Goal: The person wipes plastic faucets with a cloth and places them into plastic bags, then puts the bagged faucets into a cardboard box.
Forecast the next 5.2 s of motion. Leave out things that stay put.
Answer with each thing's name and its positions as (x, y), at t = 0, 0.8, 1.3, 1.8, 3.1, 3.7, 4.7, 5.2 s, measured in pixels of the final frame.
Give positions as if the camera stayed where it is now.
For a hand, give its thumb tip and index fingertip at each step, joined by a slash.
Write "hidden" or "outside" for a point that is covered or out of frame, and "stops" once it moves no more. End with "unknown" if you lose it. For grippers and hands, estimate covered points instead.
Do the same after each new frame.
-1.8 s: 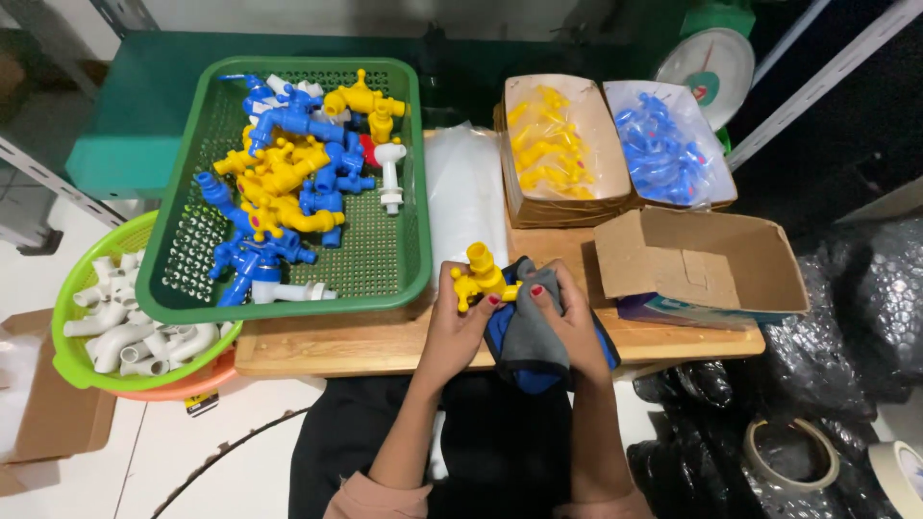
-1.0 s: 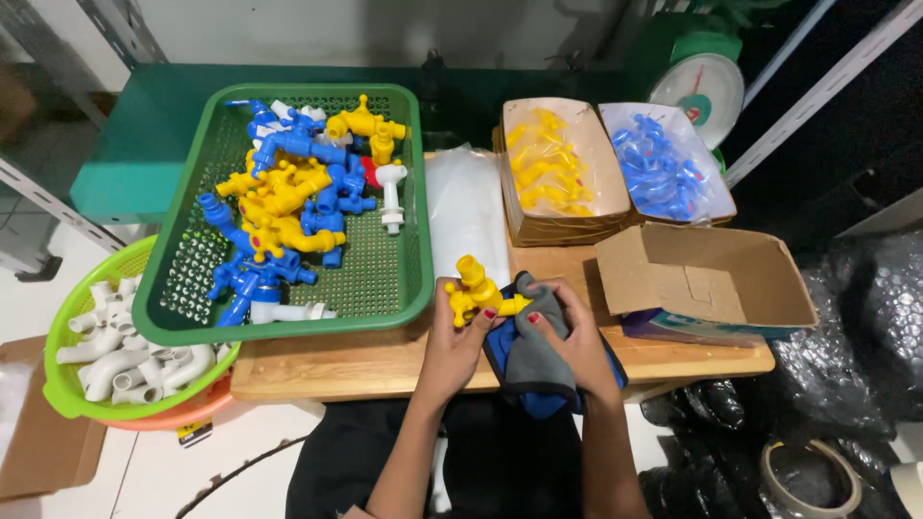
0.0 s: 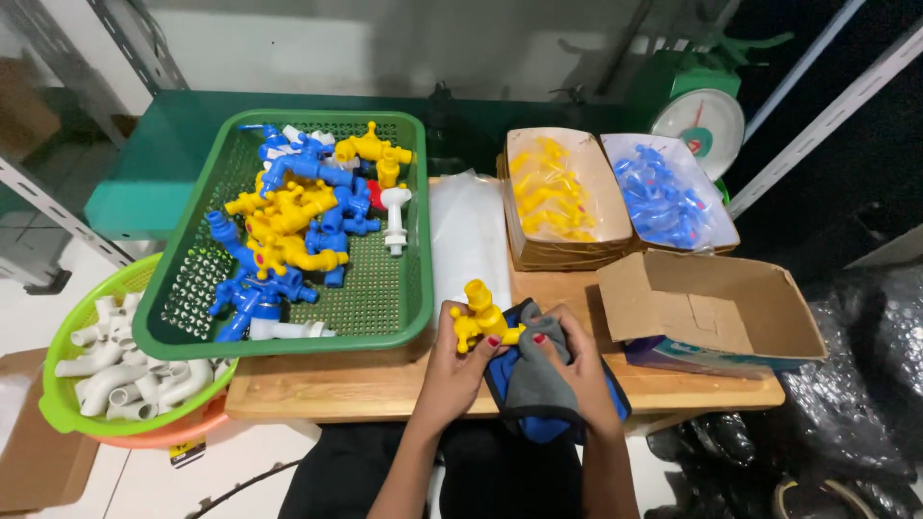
yellow plastic faucet: (483, 319) (489, 327) (491, 329) (486, 326) (493, 329) (493, 330) (491, 340) (502, 345)
gray and blue cloth: (542, 376) (544, 374) (545, 374) (544, 376) (545, 376) (544, 377) (560, 369) (547, 389)
left hand: (494, 334)/(474, 320) (493, 342)/(479, 329) (495, 345)/(479, 331) (491, 343)/(475, 331) (496, 344)/(481, 335) (495, 345)/(481, 334) (502, 352)/(476, 319) (520, 359)/(511, 327)
right hand: (537, 331)/(534, 332) (558, 317)/(543, 335) (554, 314)/(532, 331) (537, 334)/(536, 336) (550, 323)/(541, 337) (553, 323)/(542, 336) (571, 317)/(558, 291) (541, 348)/(538, 323)

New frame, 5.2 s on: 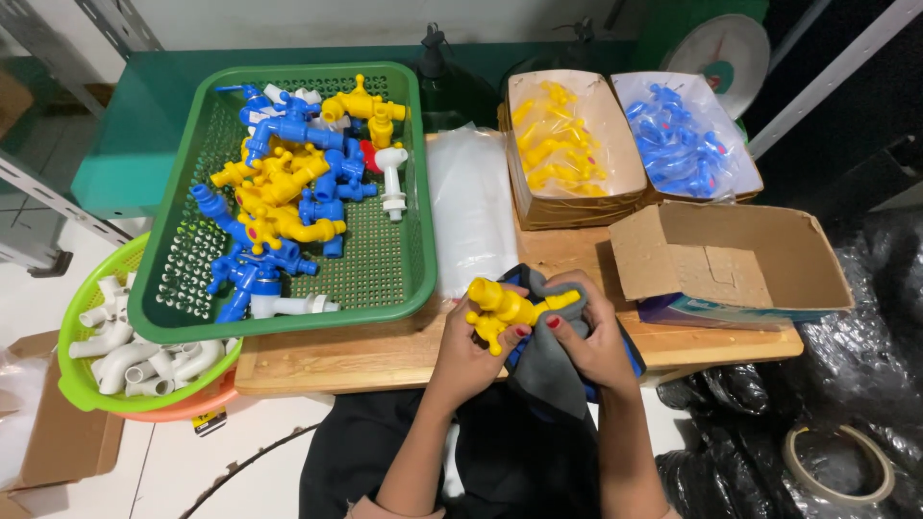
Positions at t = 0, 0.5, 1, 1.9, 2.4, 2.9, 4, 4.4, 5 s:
yellow plastic faucet: (509, 308) (522, 324) (504, 314) (508, 308) (502, 301) (492, 296) (528, 313) stops
gray and blue cloth: (557, 350) (564, 347) (561, 358) (557, 349) (567, 359) (572, 337) (561, 359) stops
left hand: (528, 322)/(518, 290) (549, 336)/(544, 303) (518, 324)/(505, 295) (519, 321)/(497, 287) (514, 316)/(500, 283) (492, 334)/(485, 281) (545, 358)/(523, 305) stops
right hand: (549, 309)/(547, 284) (581, 278)/(547, 293) (559, 337)/(545, 282) (566, 318)/(563, 248) (552, 295)/(552, 318) (582, 299)/(571, 256) (560, 306)/(554, 295) (560, 299)/(554, 307) (557, 300)/(549, 300)

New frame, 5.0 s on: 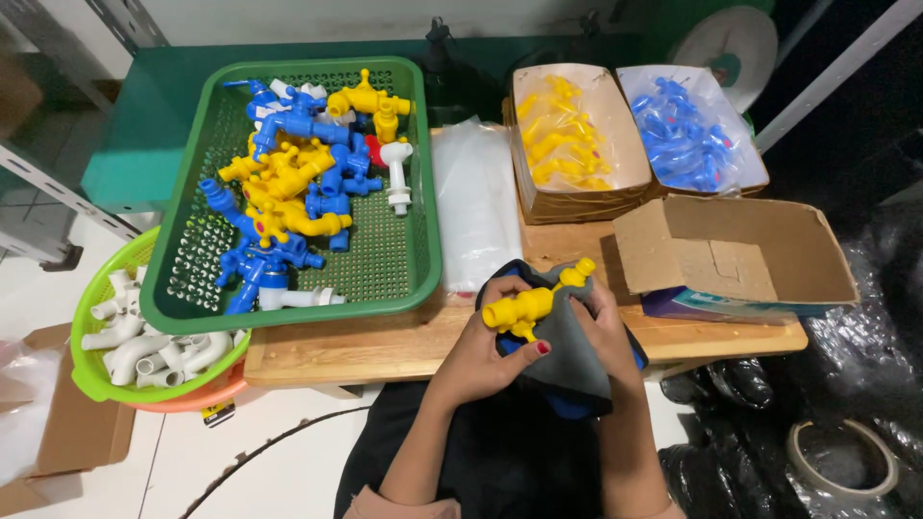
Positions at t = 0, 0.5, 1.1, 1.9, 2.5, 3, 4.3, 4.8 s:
gray and blue cloth: (567, 346) (566, 341) (565, 356) (563, 366) (564, 359) (562, 365) (570, 372) (560, 378)
left hand: (548, 345)/(530, 300) (534, 322)/(511, 280) (536, 330)/(529, 305) (534, 326)/(532, 302) (522, 310)/(521, 288) (545, 322)/(541, 299) (533, 308)/(538, 306) (517, 300)/(527, 313)
right hand: (562, 292)/(553, 292) (561, 282)/(563, 309) (567, 320)/(561, 290) (551, 323)/(561, 319) (571, 321)/(575, 285) (561, 316)/(559, 293) (559, 324)/(558, 293) (546, 341)/(557, 329)

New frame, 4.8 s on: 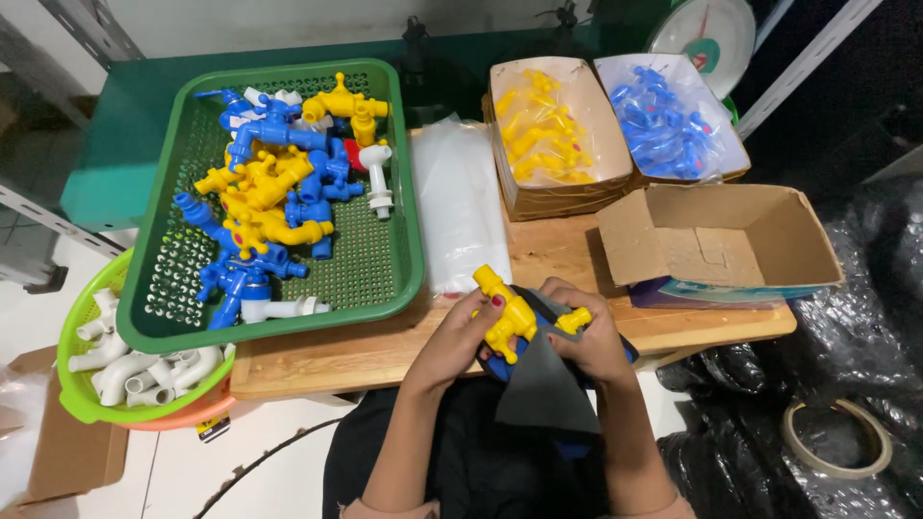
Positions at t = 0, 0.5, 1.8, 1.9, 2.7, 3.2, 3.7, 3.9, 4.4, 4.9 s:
yellow plastic faucet: (516, 314) (520, 313) (515, 304) (516, 301) (508, 290) (502, 289) (508, 287) (509, 292) (511, 294) (510, 283)
gray and blue cloth: (549, 375) (559, 357) (570, 335) (571, 333) (570, 331) (571, 332) (580, 327) (563, 341) (581, 336) (576, 340)
left hand: (503, 298)/(514, 311) (519, 321)/(521, 298) (512, 314)/(509, 288) (512, 313)/(511, 285) (497, 302)/(503, 273) (514, 323)/(504, 278) (516, 318)/(503, 268) (519, 323)/(505, 267) (534, 332)/(514, 284) (502, 321)/(500, 264)
right hand: (533, 338)/(544, 325) (545, 299)/(559, 303) (560, 309)/(568, 319) (564, 312)/(573, 322) (584, 314)/(591, 322) (586, 313)/(591, 320) (575, 304)/(580, 311) stops

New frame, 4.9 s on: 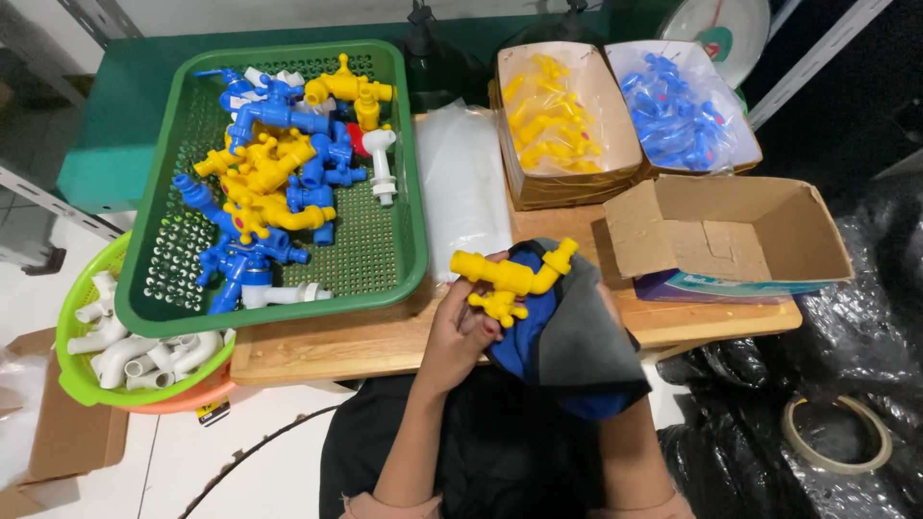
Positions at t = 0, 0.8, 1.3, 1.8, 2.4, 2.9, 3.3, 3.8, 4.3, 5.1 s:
yellow plastic faucet: (513, 277) (522, 293) (525, 290) (529, 296) (532, 298) (538, 294) (540, 296) (539, 297) (542, 298) (540, 311)
left hand: (505, 316)/(503, 257) (511, 302)/(515, 284) (520, 298)/(518, 275) (523, 307)/(530, 288) (522, 318)/(529, 282) (492, 331)/(533, 274) (549, 345)/(542, 280) (551, 350)/(505, 252) (555, 343)/(523, 255) (541, 319)/(529, 265)
right hand: (581, 301)/(583, 306) (580, 302)/(579, 306) (578, 303)/(577, 306) (576, 300)/(573, 302) (578, 300)/(573, 301) (581, 300)/(575, 301) (580, 296)/(573, 296) stops

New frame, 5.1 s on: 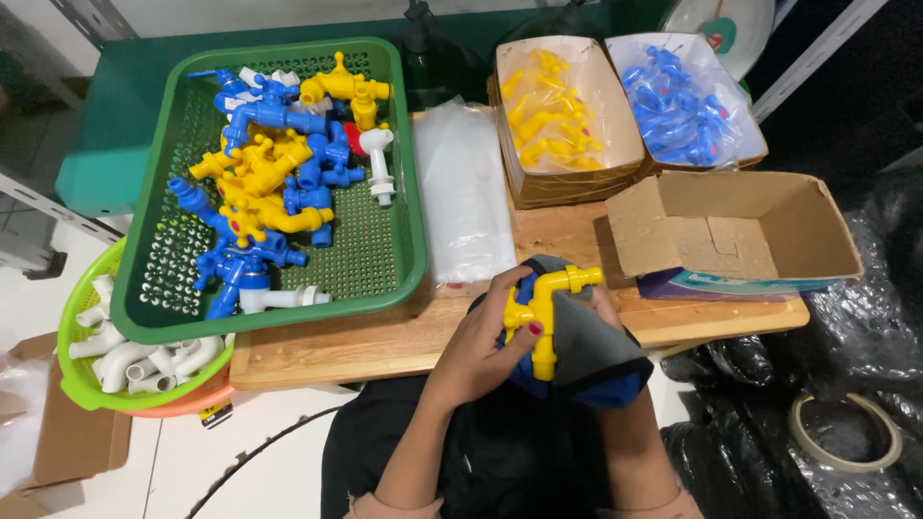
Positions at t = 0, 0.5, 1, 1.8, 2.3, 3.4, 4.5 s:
yellow plastic faucet: (542, 310) (512, 293) (510, 286) (516, 284) (517, 286) (517, 290) (508, 292)
left hand: (543, 319)/(531, 265) (483, 296)/(493, 264) (492, 316)/(486, 276) (509, 311)/(492, 268) (508, 312)/(493, 269) (511, 319)/(494, 275) (476, 314)/(479, 245)
right hand: (585, 291)/(573, 289) (585, 287)/(571, 284) (587, 290)/(571, 287) (590, 298)/(572, 293) (567, 274)/(543, 269) (565, 297)/(547, 275) (529, 318)/(522, 275)

